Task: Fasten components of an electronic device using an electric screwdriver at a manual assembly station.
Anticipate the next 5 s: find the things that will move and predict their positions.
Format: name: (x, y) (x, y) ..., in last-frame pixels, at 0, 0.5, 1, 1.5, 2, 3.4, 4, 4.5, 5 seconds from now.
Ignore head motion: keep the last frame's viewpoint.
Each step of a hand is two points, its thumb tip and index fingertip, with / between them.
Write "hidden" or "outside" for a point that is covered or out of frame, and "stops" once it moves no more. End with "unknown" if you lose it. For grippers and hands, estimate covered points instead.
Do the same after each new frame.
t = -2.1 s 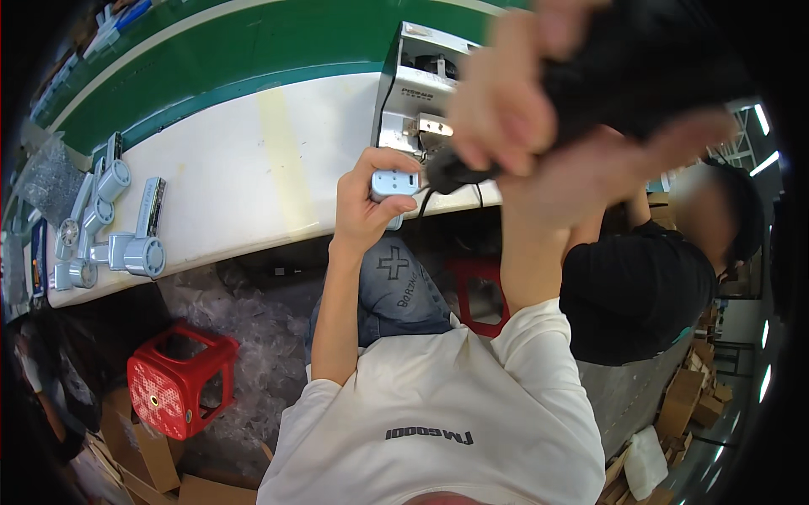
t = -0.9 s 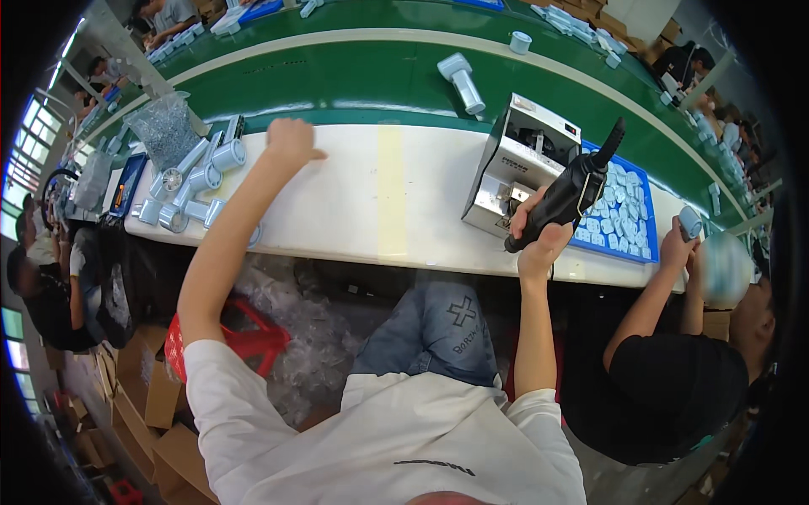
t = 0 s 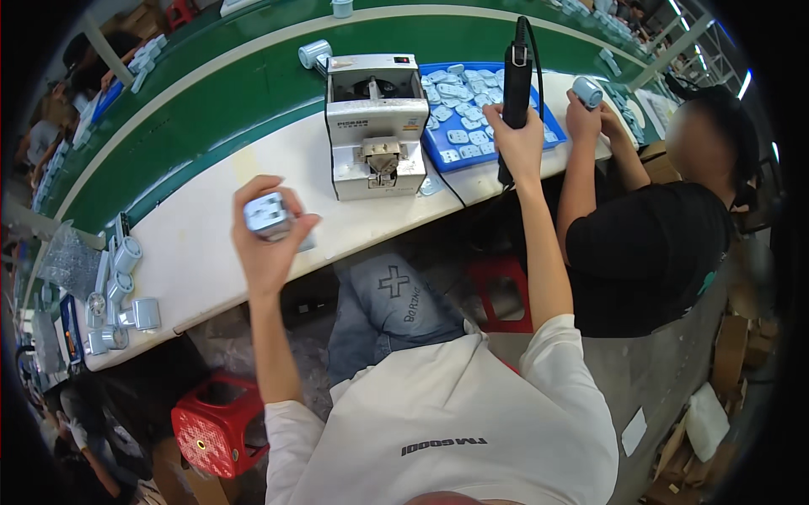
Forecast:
black electric screwdriver: (514, 104) (482, 96) (468, 94) (465, 121) (394, 227) (432, 37) (298, 75) (289, 94) (439, 64)
light blue handheld fan: (273, 220) (352, 213) (357, 215) (392, 238) (386, 291) (351, 207) (359, 205) (363, 205) (354, 205)
small light blue end cap: hidden hidden hidden (451, 178) (424, 282) (370, 195) (379, 192) (381, 194) (365, 194)
left hand: (316, 215)/(282, 186) (386, 214)/(360, 191) (388, 218)/(359, 193) (409, 240)/(413, 212) (406, 298)/(415, 256) (366, 208)/(355, 182) (373, 207)/(355, 181) (373, 206)/(359, 183) (365, 203)/(353, 178)
right hand: (485, 107)/(496, 114) (470, 122)/(484, 112) (471, 116)/(486, 104) (447, 181)/(446, 154) (414, 278)/(390, 213) (542, 12)/(376, 33) outside/(277, 53) outside/(260, 98) (466, 76)/(402, 75)

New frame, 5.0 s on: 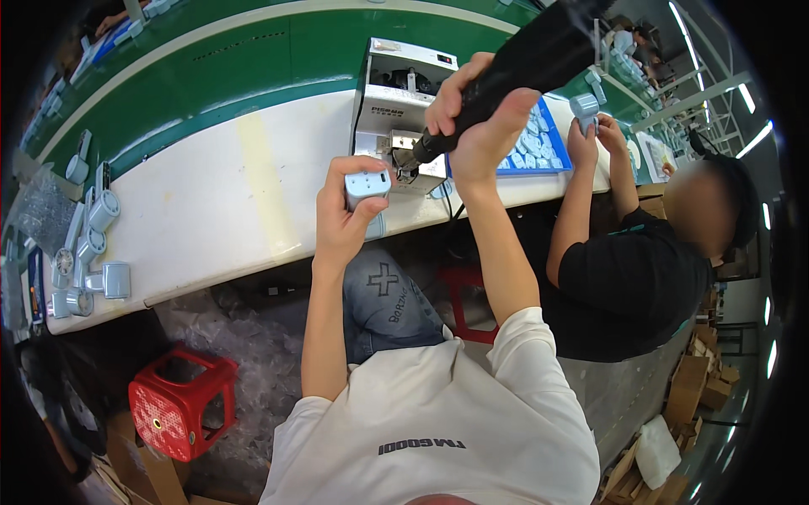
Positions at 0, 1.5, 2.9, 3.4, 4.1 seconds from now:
black electric screwdriver: (512, 78) (419, 75) (556, 189) (576, 240) (489, 125)
light blue handheld fan: (368, 194) (363, 196) (253, 43) (268, 47) (268, 47)
light blue handheld fan: (78, 162) (78, 162) (78, 162) (78, 162) (280, 184)
small light blue end cap: (368, 183) (368, 182) (285, 36) (292, 65) (292, 65)
left hand: (388, 196)/(376, 167) (396, 201)/(375, 166) (279, 55)/(291, 27) (145, 90)/(129, 75) (299, 200)/(287, 161)
right hand: (545, 101)/(462, 75) outside/(361, 18) (584, 206)/(526, 190) (581, 250)/(549, 247) (479, 143)/(490, 129)

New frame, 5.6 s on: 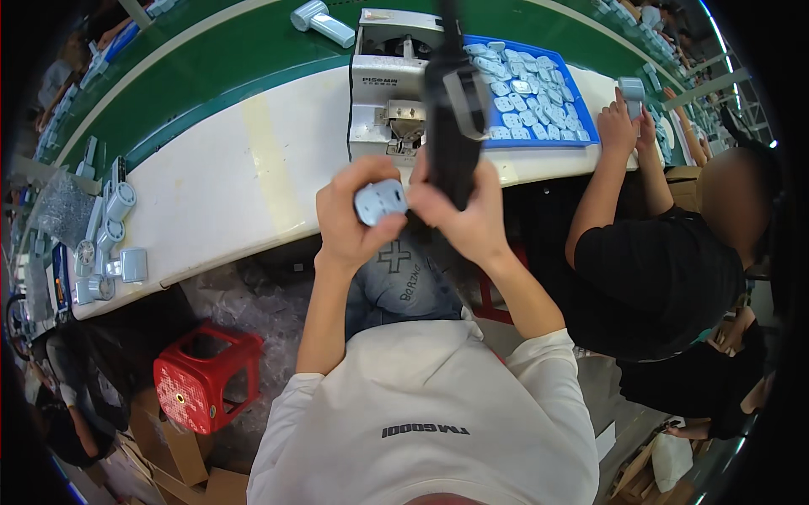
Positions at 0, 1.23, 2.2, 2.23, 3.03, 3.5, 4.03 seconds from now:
black electric screwdriver: (453, 133) (525, 20) (326, 43) (335, 38) (426, 58) (518, 40) (377, 45)
light blue handheld fan: (380, 207) (363, 171) (360, 175) (359, 173) (364, 168) (365, 174) (354, 174)
small light blue end cap: (380, 201) (364, 163) (363, 167) (362, 165) (363, 161) (365, 166) (357, 164)
left hand: (411, 218)/(376, 166) (385, 198)/(377, 144) (387, 199)/(377, 149) (384, 200)/(374, 148) (378, 195)/(373, 142) (380, 203)/(378, 148) (380, 194)/(369, 147)
right hand: (404, 190)/(421, 182) (691, 30)/outside unknown

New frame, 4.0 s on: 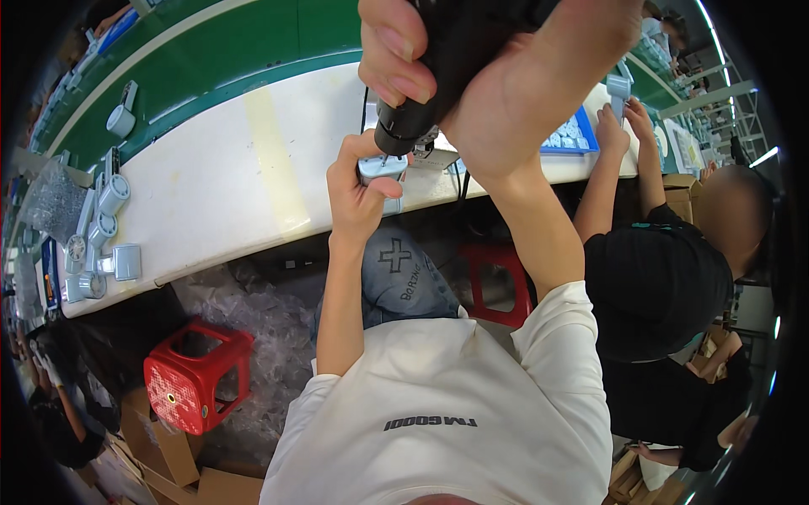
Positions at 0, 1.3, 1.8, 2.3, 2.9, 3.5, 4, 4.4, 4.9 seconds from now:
black electric screwdriver: (455, 53) (524, 152) (501, 124) (518, 139) (566, 105) (554, 95) (565, 120) (438, 129) (570, 77)
light blue handheld fan: (383, 175) (238, 104) (265, 10) (332, 14) stops
light blue handheld fan: (123, 114) (123, 114) (123, 114) (174, 72) (235, 142) (361, 179) (380, 171) (385, 197) (375, 168)
small light blue end cap: (383, 164) (209, 96) (318, 20) (357, 16) (357, 16) hidden hidden hidden hidden
small light blue end cap: hidden hidden hidden hidden hidden hidden (483, 151) (388, 184) (373, 160)
left hand: (402, 195)/(387, 147) (324, 95)/(282, 66) (310, 26)/(305, 3) (174, 78)/(158, 77) (238, 114)/(219, 81) (390, 185)/(372, 150) (414, 185)/(378, 138) (421, 222)/(392, 152) (397, 170)/(381, 133)
right hand: outside (525, 188)/(477, 139) (497, 152)/(456, 122) (512, 169)/(470, 131) (525, 101)/(521, 108) (545, 115)/(558, 109) (498, 142)/(518, 138) (402, 186)/(421, 181) (569, 78)/(495, 55)

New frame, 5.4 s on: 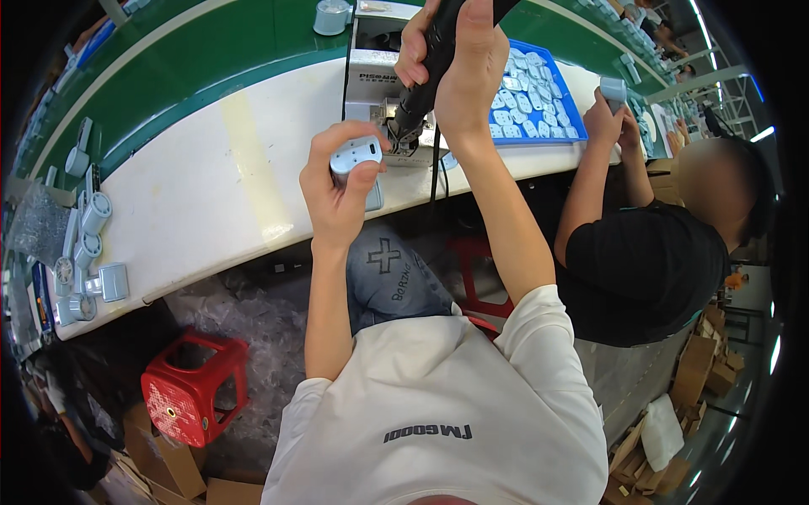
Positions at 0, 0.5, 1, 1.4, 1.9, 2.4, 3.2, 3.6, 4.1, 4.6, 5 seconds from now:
black electric screwdriver: (436, 53) (422, 57) (435, 13) (388, 21) (388, 29) (555, 27) (438, 56) (427, 57) (443, 61) (494, 33) (391, 36)
light blue handheld fan: (359, 164) (362, 161) (363, 163) (361, 162) (367, 160) (364, 170) hidden hidden (377, 160) (366, 167) (365, 164)
small light blue end cap: (356, 154) (359, 145) (361, 149) (361, 149) (366, 148) (362, 161) hidden hidden (374, 148) (365, 156) (364, 151)
left hand: (376, 162)/(364, 132) (379, 154)/(366, 130) (381, 157)/(368, 133) (384, 158)/(367, 133) (391, 160)/(366, 134) (395, 181)/(373, 136) unknown
right hand: outside/(421, 26) (476, 12)/(405, 30) unknown

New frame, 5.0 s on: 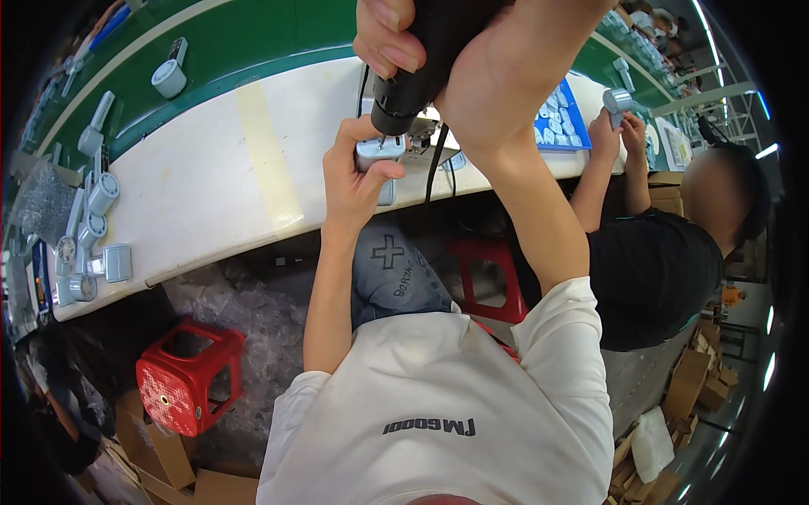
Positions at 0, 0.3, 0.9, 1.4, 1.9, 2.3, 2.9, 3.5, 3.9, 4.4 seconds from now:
black electric screwdriver: (432, 44) (432, 46) (500, 12) outside (639, 58) (485, 144) (476, 138) (562, 85) (535, 85) (533, 124)
light blue handheld fan: (380, 159) (381, 160) (381, 160) (377, 165) (371, 170) outside (386, 0) stops
light blue handheld fan: (169, 73) (169, 73) (169, 73) (169, 73) (169, 73) (169, 73) (241, 43) (316, 155) (403, 184) (377, 189)
small light blue end cap: (380, 146) (381, 148) (382, 148) (376, 153) (369, 159) outside outside stops

